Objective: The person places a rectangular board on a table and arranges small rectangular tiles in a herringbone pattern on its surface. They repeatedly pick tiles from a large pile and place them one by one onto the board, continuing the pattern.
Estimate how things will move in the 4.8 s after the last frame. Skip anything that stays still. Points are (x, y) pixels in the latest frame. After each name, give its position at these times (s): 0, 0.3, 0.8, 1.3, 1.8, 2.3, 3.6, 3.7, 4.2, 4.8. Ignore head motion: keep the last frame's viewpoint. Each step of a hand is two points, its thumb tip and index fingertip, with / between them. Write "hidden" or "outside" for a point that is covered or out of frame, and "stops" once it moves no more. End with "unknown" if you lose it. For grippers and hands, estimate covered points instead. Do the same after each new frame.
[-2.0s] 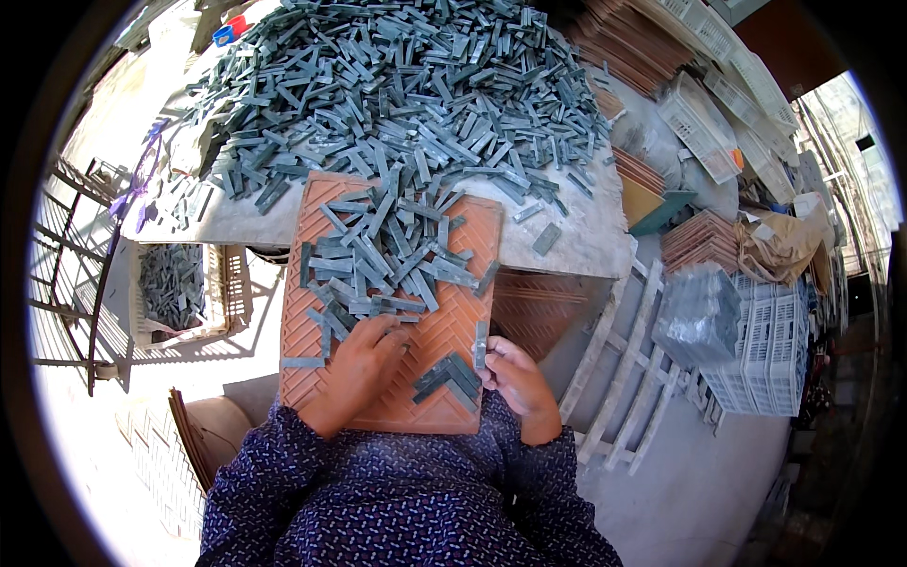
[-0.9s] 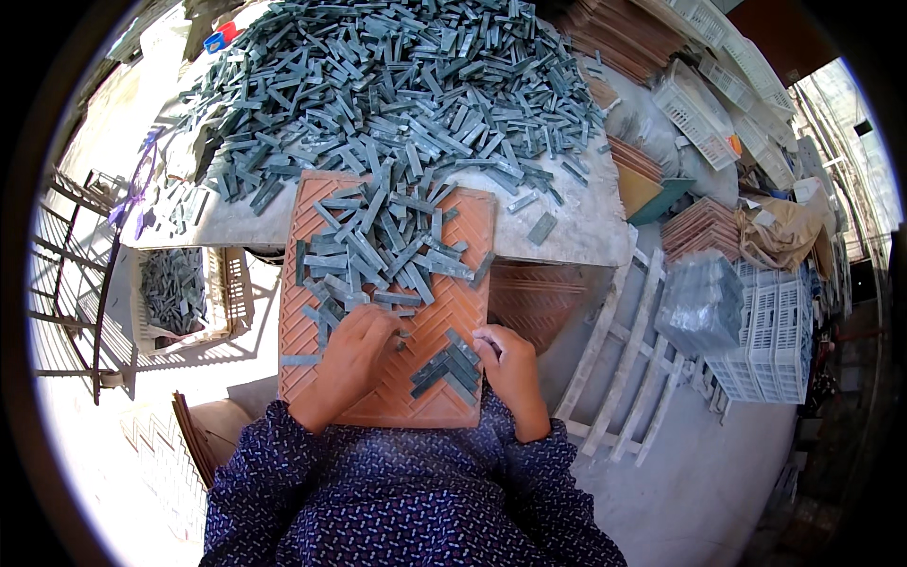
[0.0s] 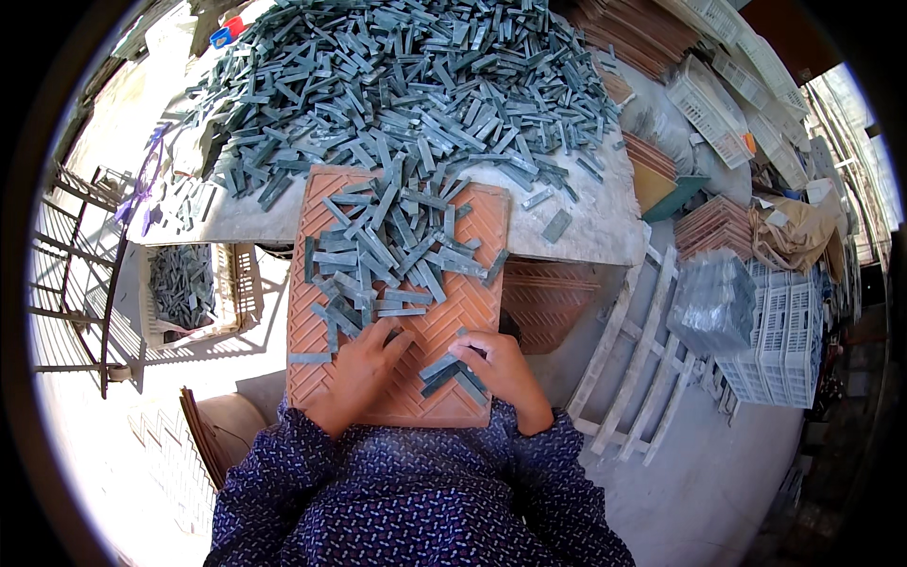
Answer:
gray-green rectangular tile: (463, 261) (463, 261) (463, 261) (463, 261) (489, 322) (480, 352) (472, 338) (472, 338) hidden hidden
gray-green rectangular tile: (431, 282) (431, 282) (431, 282) (431, 282) (431, 282) (431, 282) (431, 282) (431, 282) (449, 289) (478, 323)
gray-green rectangular tile: hidden hidden hidden hidden hidden hidden (403, 328) (401, 328) (402, 328) (436, 335)
left hand: (394, 354)/(407, 334) (393, 354)/(400, 329) (424, 380)/(429, 357) (436, 369)/(444, 346) (436, 361)/(446, 346) (429, 368)/(436, 349) (377, 331)/(381, 322) (372, 331)/(380, 320) (380, 344)/(387, 324) (422, 361)/(425, 341)
right hand: (456, 350)/(454, 346) (454, 354)/(450, 342) (485, 341)/(487, 330) (483, 292)/(488, 275) (495, 336)/(500, 322) (490, 373)/(499, 365) (483, 346)/(486, 333) (480, 344)/(484, 330) (458, 306)/(459, 292) (489, 333)/(489, 317)

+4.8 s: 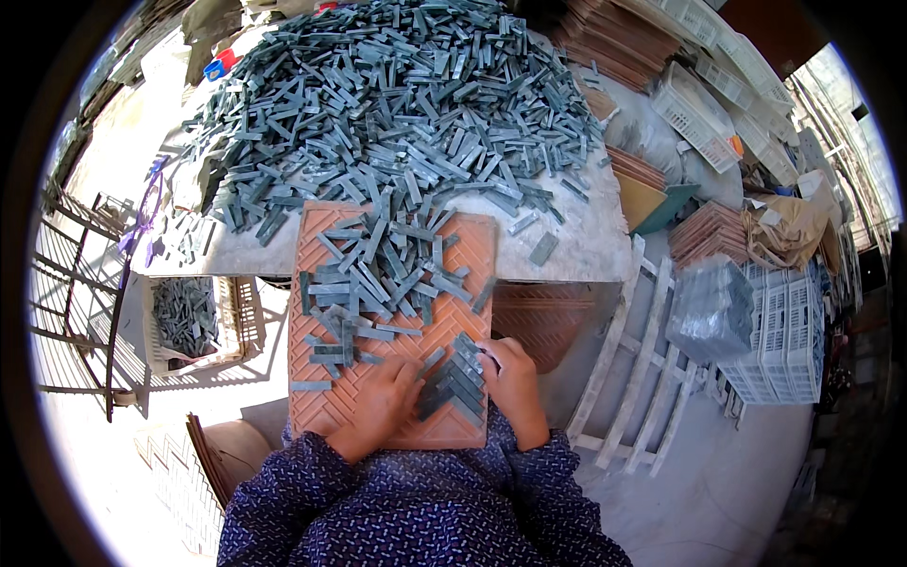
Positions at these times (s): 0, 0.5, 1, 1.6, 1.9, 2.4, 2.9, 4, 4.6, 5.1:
gray-green rectangular tile: (483, 295) (483, 295) (483, 295) (483, 295) (483, 295) (478, 289) (459, 341) (435, 356) (437, 351) hidden
gray-green rectangular tile: (451, 288) (451, 288) (451, 288) (451, 288) (451, 288) (451, 288) (451, 288) (451, 288) (446, 327) (436, 330)
left hand: (419, 385)/(420, 367) (416, 378)/(419, 366) (428, 364)/(430, 354) (426, 378)/(431, 360) (424, 383)/(429, 362) (388, 367)/(398, 342) (370, 348)/(374, 327) (414, 369)/(426, 349) (410, 353)/(417, 336) (416, 354)/(422, 333)
right hand: (482, 356)/(482, 341) (481, 355)/(481, 341) (468, 343)/(467, 325) (465, 340)/(472, 330) (468, 339)/(474, 334) (476, 303)/(498, 282) (475, 339)/(477, 318) (450, 342)/(451, 332) (461, 336)/(460, 320) (449, 327)/(443, 312)

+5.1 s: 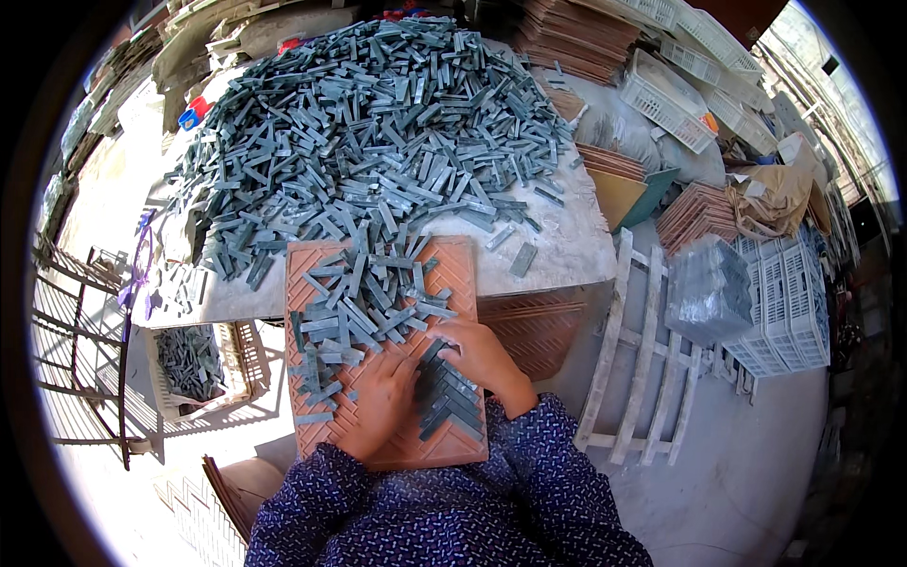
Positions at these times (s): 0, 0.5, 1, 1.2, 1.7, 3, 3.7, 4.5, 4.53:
gray-green rectangular tile: (437, 310) (441, 309) (464, 345) (464, 347) (460, 348) (462, 340) hidden hidden hidden
gray-green rectangular tile: hidden hidden (436, 303) (436, 303) (436, 303) (436, 303) (441, 302) (455, 318) (456, 318)
left hand: (414, 377)/(418, 356) (423, 368)/(426, 352) (421, 366)/(429, 354) (423, 368)/(430, 352) (418, 371)/(430, 353) (418, 385)/(433, 353) (419, 327)/(421, 311) (419, 361)/(428, 349) (418, 360)/(425, 347)
right hand: (443, 347)/(435, 333) (452, 321)/(457, 303) (477, 360)/(477, 344) (475, 359)/(476, 343) (475, 349)/(474, 340) (473, 343)/(476, 330) (450, 303)/(452, 291) (465, 315)/(470, 315) (465, 314)/(470, 314)

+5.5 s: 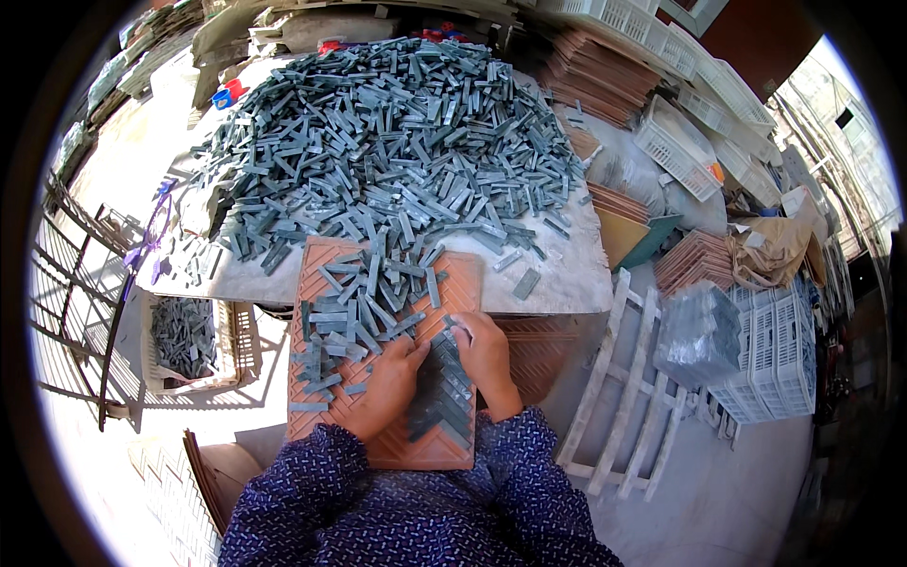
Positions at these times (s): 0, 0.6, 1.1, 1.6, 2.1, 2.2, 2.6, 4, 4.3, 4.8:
gray-green rectangular tile: (405, 325) (434, 341) (440, 336) (432, 338) (437, 332) (437, 332) hidden hidden hidden hidden
gray-green rectangular tile: (432, 286) (432, 286) (432, 286) (432, 286) (432, 286) (434, 284) (448, 307) (439, 321) (437, 323) hidden
left hand: (416, 363)/(428, 343) (390, 352)/(395, 343) (396, 356)/(405, 338) (395, 365)/(404, 345) (414, 360)/(421, 338) stops
right hand: (455, 328)/(455, 317) (451, 340)/(444, 327) (453, 323)/(449, 318) (438, 324)/(440, 319) (448, 297)/(454, 286) (443, 297)/(452, 280) (460, 300)/(460, 282) (447, 308)/(449, 305) (450, 299)/(448, 285) (458, 282)/(451, 269)

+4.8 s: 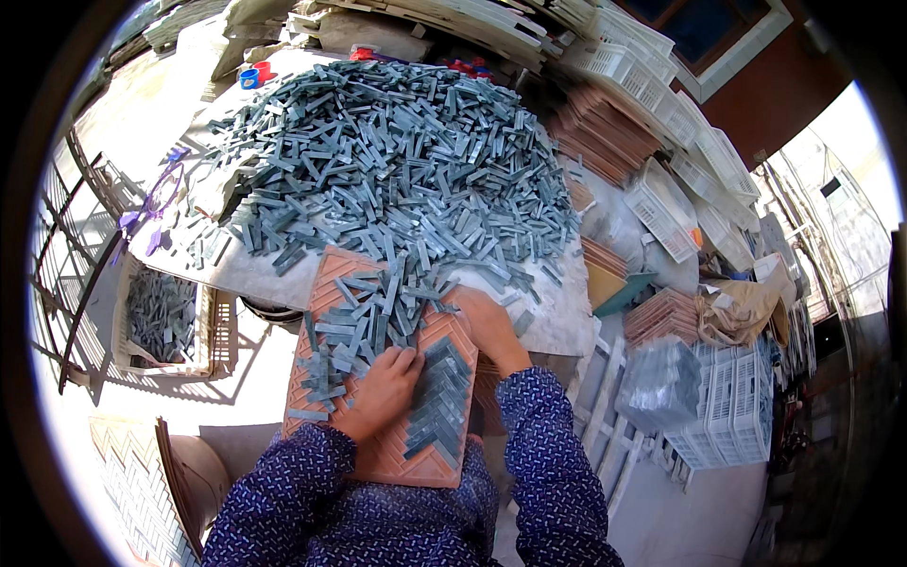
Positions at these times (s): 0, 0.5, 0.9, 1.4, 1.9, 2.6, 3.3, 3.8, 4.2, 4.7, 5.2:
gray-green rectangular tile: (445, 308) (460, 346) (454, 347) (454, 347) hidden hidden hidden hidden hidden hidden hidden
gray-green rectangular tile: hidden hidden hidden hidden hidden hidden hidden hidden (471, 382) (462, 401) (461, 401)
left hand: (407, 383)/(419, 355) (406, 380)/(417, 355) (405, 377)/(415, 352) (403, 378)/(414, 353) (414, 309)/(424, 297) (417, 316)/(415, 311) (413, 337)/(417, 330) (421, 347)/(429, 335) (464, 378)/(467, 367) (434, 368)/(453, 395) (447, 379)/(460, 396)
right hand: (458, 312)/(454, 300) (463, 354)/(468, 348) (462, 343)/(464, 337) (460, 344)/(463, 343) (440, 308)/(449, 303) (444, 336)/(449, 332) (446, 336)/(454, 331) (460, 341)/(466, 333) (470, 393)/(478, 378) (463, 416)/(472, 401) (468, 414)/(474, 401)

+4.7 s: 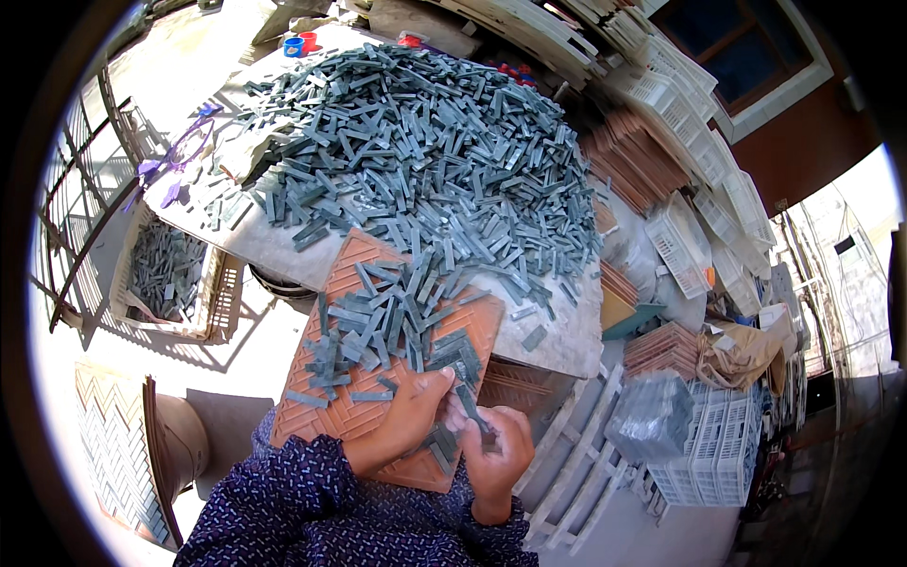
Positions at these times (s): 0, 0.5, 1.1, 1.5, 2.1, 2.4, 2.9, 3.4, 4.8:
gray-green rectangular tile: (473, 298) (473, 298) (473, 298) (475, 301) (474, 340) (471, 341) (470, 340) (469, 340) hidden
left hand: (447, 370)/(461, 400) (459, 383)/(468, 402) (147, 280)/(172, 273) (205, 345)/(215, 336) (215, 331)/(223, 325) (220, 334)/(226, 327) (221, 331)/(230, 328) (226, 337)/(234, 329) (240, 337)/(245, 335)
right hand: (469, 423)/(481, 409) (473, 421)/(482, 409) (462, 370)/(465, 360) (483, 310)/(485, 297) (478, 353)/(482, 342) (474, 356)/(478, 345) (472, 349)/(478, 345) (470, 359)/(477, 354) (460, 281)/(467, 279)

